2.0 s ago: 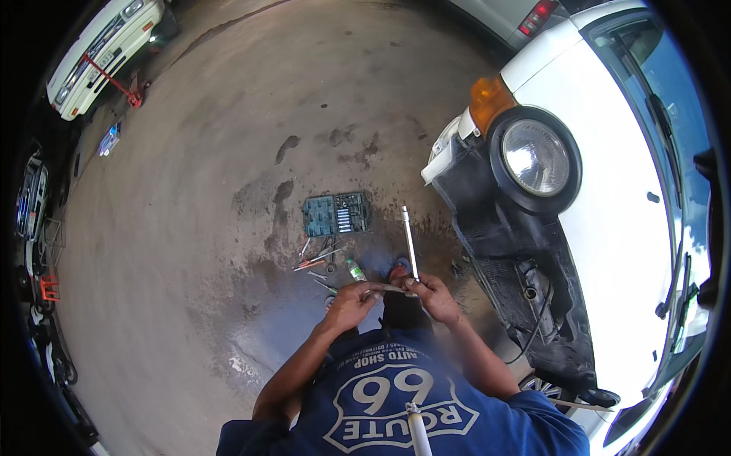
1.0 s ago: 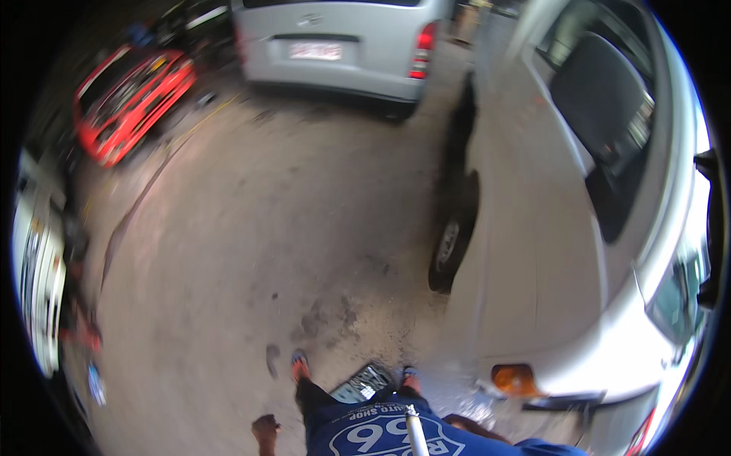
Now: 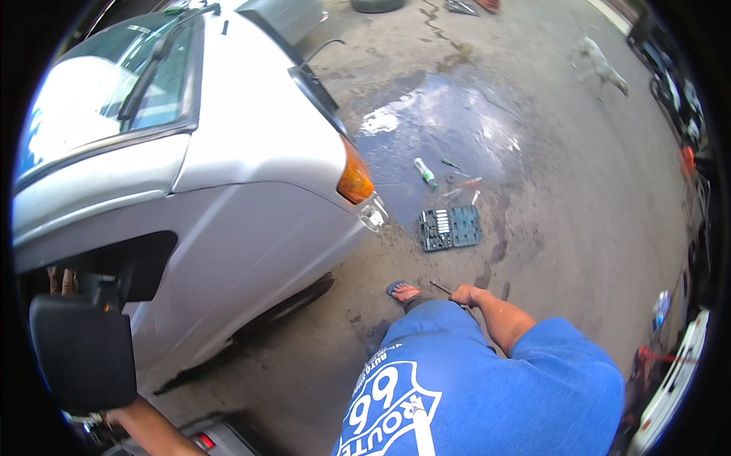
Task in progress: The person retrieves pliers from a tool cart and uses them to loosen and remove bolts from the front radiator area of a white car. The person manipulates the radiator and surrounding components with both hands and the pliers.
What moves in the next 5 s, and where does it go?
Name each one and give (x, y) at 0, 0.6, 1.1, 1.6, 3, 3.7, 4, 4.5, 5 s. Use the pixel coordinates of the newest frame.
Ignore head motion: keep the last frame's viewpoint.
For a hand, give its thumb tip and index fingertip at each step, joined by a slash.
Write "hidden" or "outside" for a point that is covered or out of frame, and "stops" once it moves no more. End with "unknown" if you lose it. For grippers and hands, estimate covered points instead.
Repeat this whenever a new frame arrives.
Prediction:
chrome socket wrench with extension bar: (445, 290) hidden hidden (509, 318) (469, 216) (462, 222) (462, 222) hidden hidden
right hand: (450, 302)/(455, 305) (415, 382)/(413, 387) (429, 376)/(432, 381) (498, 313)/(503, 322) (465, 235)/(463, 226) (463, 219)/(459, 212) (467, 230)/(463, 226) (481, 238)/(479, 239) (567, 226)/(565, 232)

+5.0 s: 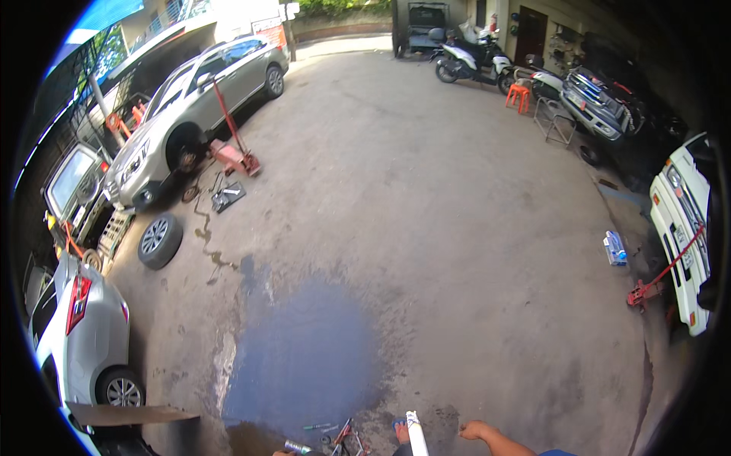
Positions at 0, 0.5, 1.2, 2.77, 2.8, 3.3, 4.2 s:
left hand: (295, 453)/outside (293, 375)/(294, 384) (314, 130)/(314, 133) (317, 86)/(315, 89) (316, 87)/(313, 90) (316, 83)/(314, 87) (307, 71)/(306, 73)
right hand: (457, 433)/(461, 428) (417, 329)/(418, 332) (402, 173)/(404, 178) (361, 95)/(361, 98) (360, 94)/(361, 97) (354, 60)/(355, 62) (337, 54)/(338, 55)

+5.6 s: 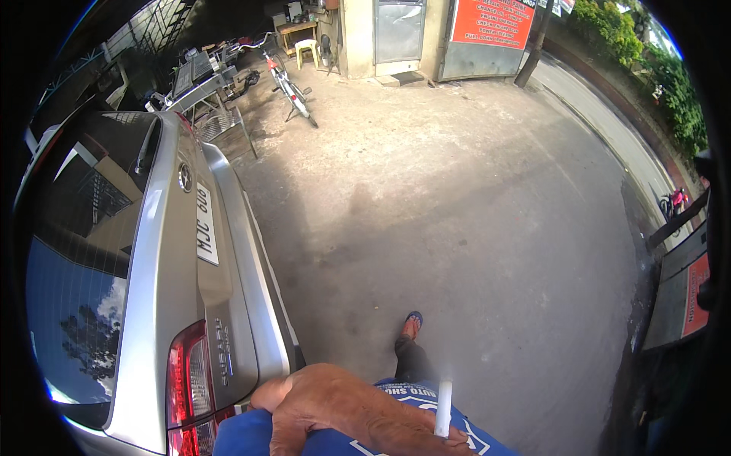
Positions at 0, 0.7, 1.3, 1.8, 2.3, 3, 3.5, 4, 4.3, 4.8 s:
white cigarette: (443, 408) (369, 31) (351, 11) (332, 40) (300, 39) (271, 39) (252, 39) (228, 39) stops
left hand: outside/(461, 455) (330, 32)/(372, 17) (335, 11)/(353, 6) (333, 39)/(334, 42) (313, 46)/(310, 48) (276, 37)/(274, 39) (257, 37)/(254, 39) (233, 37)/(229, 40) stops
right hand: (440, 430)/(437, 432) (452, 140)/(453, 144) (407, 106)/(407, 110) (373, 76)/(373, 78) (349, 56)/(348, 58) (316, 47)/(316, 48) (285, 43)/(285, 43) (239, 37)/(238, 38) (225, 44)/(226, 45) (220, 38)/(220, 39)

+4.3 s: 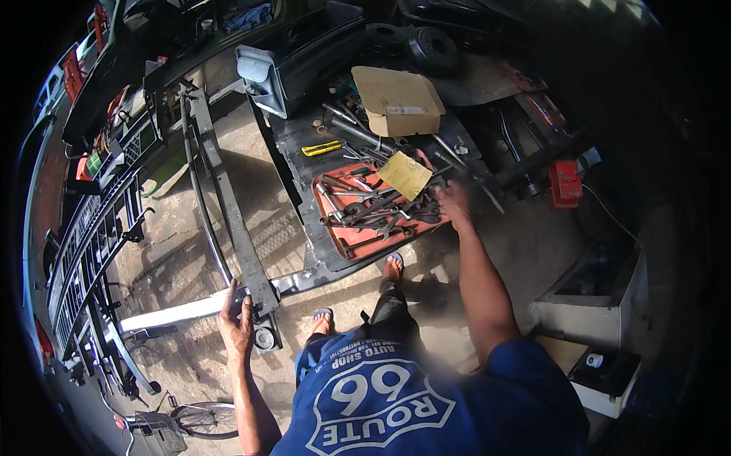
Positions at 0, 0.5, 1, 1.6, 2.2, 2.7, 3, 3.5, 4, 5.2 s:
white cigarette: (224, 293) (286, 297) hidden hidden (369, 338) hidden hidden hidden (360, 390) hidden
yellow sheet of sandpaper: (404, 174) (461, 119) (623, 108) (541, 120) (510, 160) (436, 191) (426, 198) stops
left hand: (248, 298)/(234, 280) (315, 298)/(292, 287) (338, 293)/(315, 280) (400, 364)/(384, 368) (389, 329)/(370, 331) (411, 363)/(398, 369) (425, 370)/(415, 375) (405, 378)/(398, 381) (366, 375)/(358, 379) (436, 376)/(432, 381)
right hand: (435, 189)/(444, 185) (482, 138)/(481, 137) (622, 122)/(621, 119) (560, 136)/(559, 134) (525, 156)/(523, 157) (438, 172)/(433, 171) (381, 160)/(372, 152) (402, 150)/(403, 149) (404, 154)/(406, 156) (327, 158)/(323, 147)

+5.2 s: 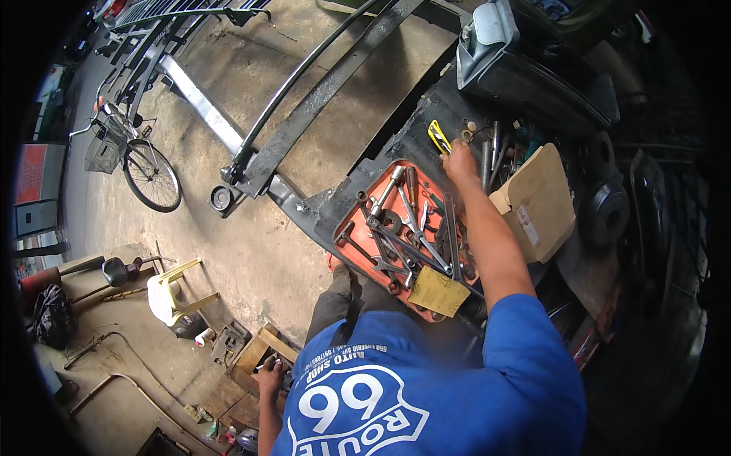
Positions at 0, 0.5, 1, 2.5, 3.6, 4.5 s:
yellow utility knife: (440, 138) (407, 213) (407, 213) hidden hidden hidden
steel slip-joint pliers: hidden (466, 180) (461, 169) (154, 238) (73, 233) (60, 194)
left hand: (279, 361)/(275, 357) (277, 343)/(272, 336) (272, 346)/(266, 340) (92, 354)/(91, 318) (74, 234)/(79, 232) (62, 194)/(63, 194)
right hand: (441, 157)/(452, 146) (453, 193)/(461, 190) (457, 187)/(468, 184) (154, 245)/(164, 249) (69, 234)/(74, 231) (60, 191)/(59, 193)

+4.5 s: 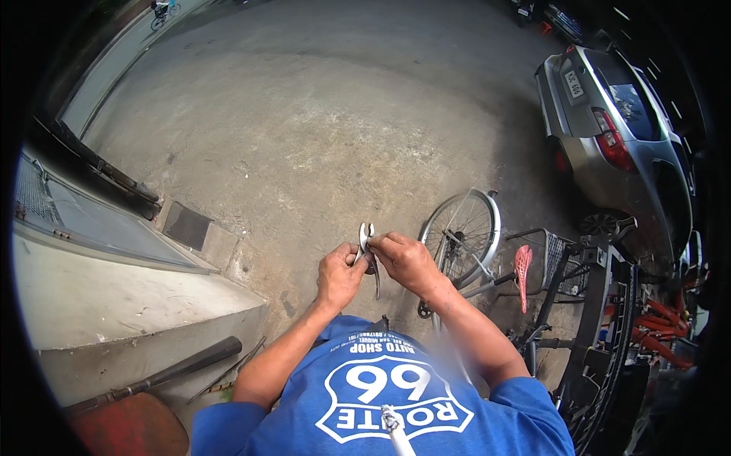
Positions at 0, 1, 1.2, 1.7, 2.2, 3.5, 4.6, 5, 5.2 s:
steel slip-joint pliers: (367, 244) (464, 79) (473, 66) (493, 41) (500, 28) (539, 32) (583, 61) (597, 73) (603, 78)
left hand: (368, 256)/(364, 257) (460, 82)/(460, 78) (468, 66)/(471, 61) (490, 41)/(491, 41) (499, 28)/(498, 30) (538, 30)/(538, 32) (582, 58)/(582, 60) (596, 72)/(596, 74) (602, 78)/(602, 80)
right hand: (378, 254)/(373, 244) (465, 81)/(463, 85) (475, 68)/(474, 70) (496, 43)/(495, 44) (502, 28)/(503, 28) (541, 31)/(541, 33) (581, 59)/(579, 59) (598, 72)/(599, 72) (604, 78)/(604, 78)

